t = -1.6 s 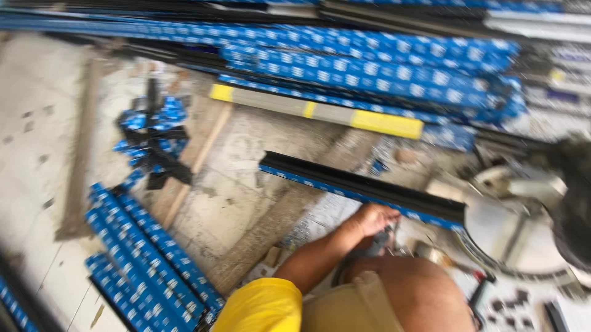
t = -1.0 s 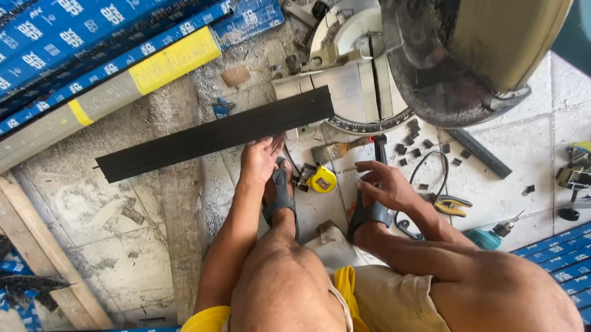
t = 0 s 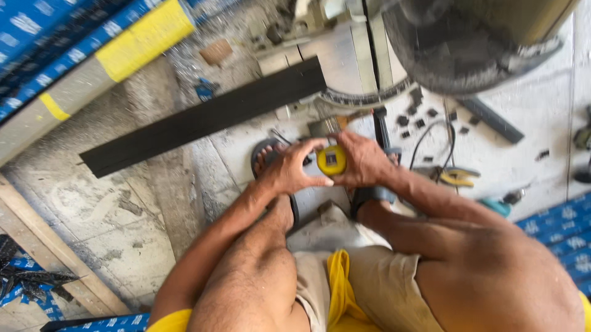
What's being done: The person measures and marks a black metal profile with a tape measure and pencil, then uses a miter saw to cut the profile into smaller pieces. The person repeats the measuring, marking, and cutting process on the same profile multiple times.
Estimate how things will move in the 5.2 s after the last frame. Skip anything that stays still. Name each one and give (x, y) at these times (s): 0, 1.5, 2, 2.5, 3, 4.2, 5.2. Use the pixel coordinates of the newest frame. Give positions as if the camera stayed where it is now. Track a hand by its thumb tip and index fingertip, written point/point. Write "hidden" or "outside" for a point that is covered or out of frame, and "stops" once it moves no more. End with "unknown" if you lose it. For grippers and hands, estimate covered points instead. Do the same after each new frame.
yellow tape measure: (331, 160) (266, 173) (280, 174) (237, 165) (228, 146) (221, 144) (219, 144)
orange pencil: hidden hidden (343, 142) (361, 102) (357, 67) (347, 85) (344, 85)
left hand: (330, 184)/(325, 141) (266, 157)/(285, 162) (282, 176)/(287, 141) (254, 170)/(256, 141) (229, 113)/(210, 96) (218, 107)/(218, 97) (215, 106)/(215, 96)
right hand: (330, 179)/(325, 135) (329, 159)/(319, 149) (319, 150)/(308, 108) (329, 119)/(330, 74) (322, 75)/(327, 63) (331, 75)/(323, 90) (307, 81)/(301, 73)

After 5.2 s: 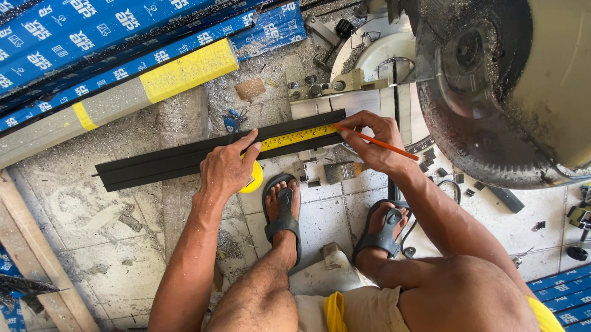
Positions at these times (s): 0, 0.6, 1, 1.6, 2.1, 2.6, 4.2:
yellow tape measure: (249, 177) (250, 177) (251, 177) (250, 177) (250, 176) (250, 177) (325, 229)
orange pencil: (379, 143) (369, 138) (367, 136) (368, 135) (368, 133) (368, 132) (356, 220)
left hand: (255, 143)/(253, 131) (255, 143)/(254, 130) (255, 143)/(254, 131) (254, 142)/(253, 130) (256, 142)/(254, 131) (255, 142)/(253, 132) (344, 224)/(337, 213)
right hand: (344, 133)/(340, 126) (334, 128)/(326, 123) (333, 128)/(326, 124) (334, 129)/(326, 125) (333, 129)/(327, 126) (333, 130)/(327, 126) (369, 221)/(355, 211)

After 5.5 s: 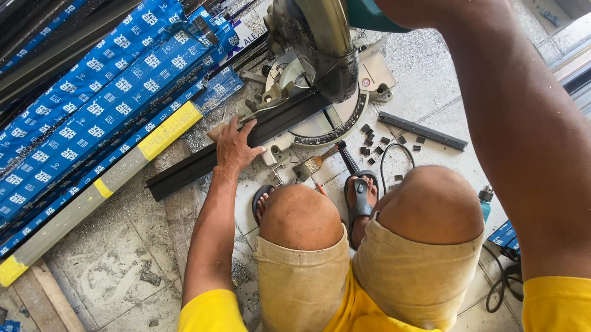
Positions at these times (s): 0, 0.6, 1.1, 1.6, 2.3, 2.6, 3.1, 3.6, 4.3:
black metal profile: (242, 142) (250, 150) (253, 150) (255, 148) (252, 147) stops
miter saw head with teal handle: hidden hidden (349, 43) (355, 58) (347, 63) (342, 55) (339, 53) (340, 60) (339, 61)
left hand: (263, 149)/(255, 121) (278, 148)/(266, 125) (273, 153)/(265, 123) (278, 148)/(267, 119) (278, 146)/(267, 119) stops

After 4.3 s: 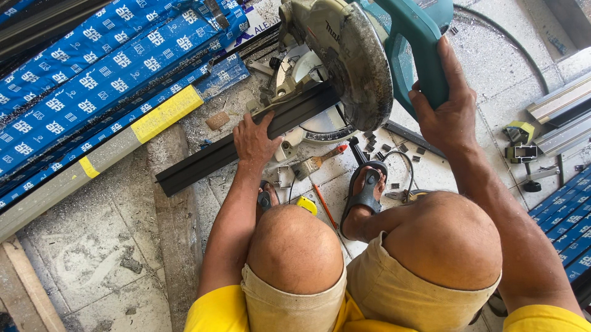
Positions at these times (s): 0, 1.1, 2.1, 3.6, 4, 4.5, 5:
miter saw head with teal handle: (356, 63) (366, 61) (414, 50) (379, 66) (382, 68) (381, 71) (378, 72)
right hand: (415, 92)/(443, 40) (416, 94)/(445, 43) (420, 103)/(440, 55) (424, 87)/(452, 26) (421, 95)/(450, 41) (419, 99)/(446, 50) (419, 101)/(445, 54)

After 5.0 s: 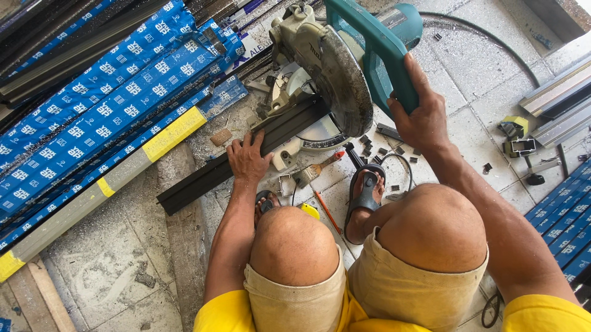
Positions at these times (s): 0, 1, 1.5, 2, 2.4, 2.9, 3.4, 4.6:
black metal profile: (246, 154) (245, 153) (256, 149) (255, 157) (264, 166) (280, 180) (291, 176) (297, 183)
miter saw head with teal handle: (341, 74) (338, 60) (344, 43) (348, 31) stops
yellow and black pliers: (397, 196) (397, 196) (397, 196) (397, 196) (405, 204) (444, 196) (511, 223) (405, 173)
left hand: (273, 155)/(261, 131) (272, 156)/(260, 131) (274, 154)/(256, 135) (268, 164)/(246, 148) (275, 179)/(258, 164) (293, 188)/(270, 178) (296, 191)/(280, 184) (308, 195)/(286, 188)
right hand: (394, 100)/(409, 55) (390, 68)/(402, 12) unknown

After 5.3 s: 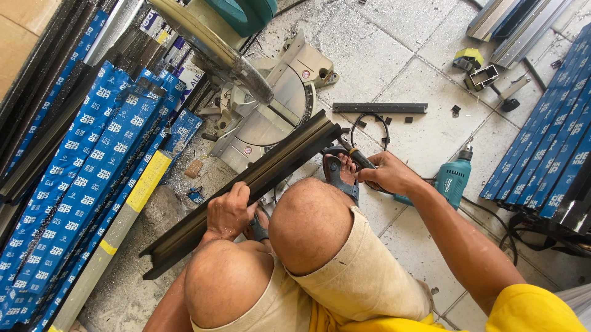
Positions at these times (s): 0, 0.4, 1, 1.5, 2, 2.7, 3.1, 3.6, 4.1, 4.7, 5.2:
black metal profile: (242, 194) (242, 198) (236, 190) (247, 192) (253, 189) (251, 191) (254, 192) (237, 200) (235, 207) (209, 214) (206, 209)
yellow and black pliers: (358, 158) (357, 160) (352, 154) (369, 148) (352, 139) (348, 145) (345, 145) (343, 155) (337, 156) (370, 141) (345, 133)
left hand: (259, 204)/(245, 199) (259, 207)/(248, 199) (257, 198)/(247, 190) (268, 190)/(254, 188) (270, 192)/(257, 191) (267, 193)/(253, 191) (268, 198)/(253, 193) (264, 212)/(254, 208) (257, 214)/(249, 208) (226, 196)/(225, 200) (213, 193)/(211, 204)
right hand: (357, 179)/(362, 184) (352, 183)/(357, 185) (346, 169)/(346, 174) (362, 168)/(359, 166) (351, 165)/(347, 161) (349, 168)/(342, 164) (346, 170)/(346, 169) (346, 181)/(337, 179) (343, 180)/(340, 178) (372, 161)/(369, 156) (327, 160)/(321, 155)

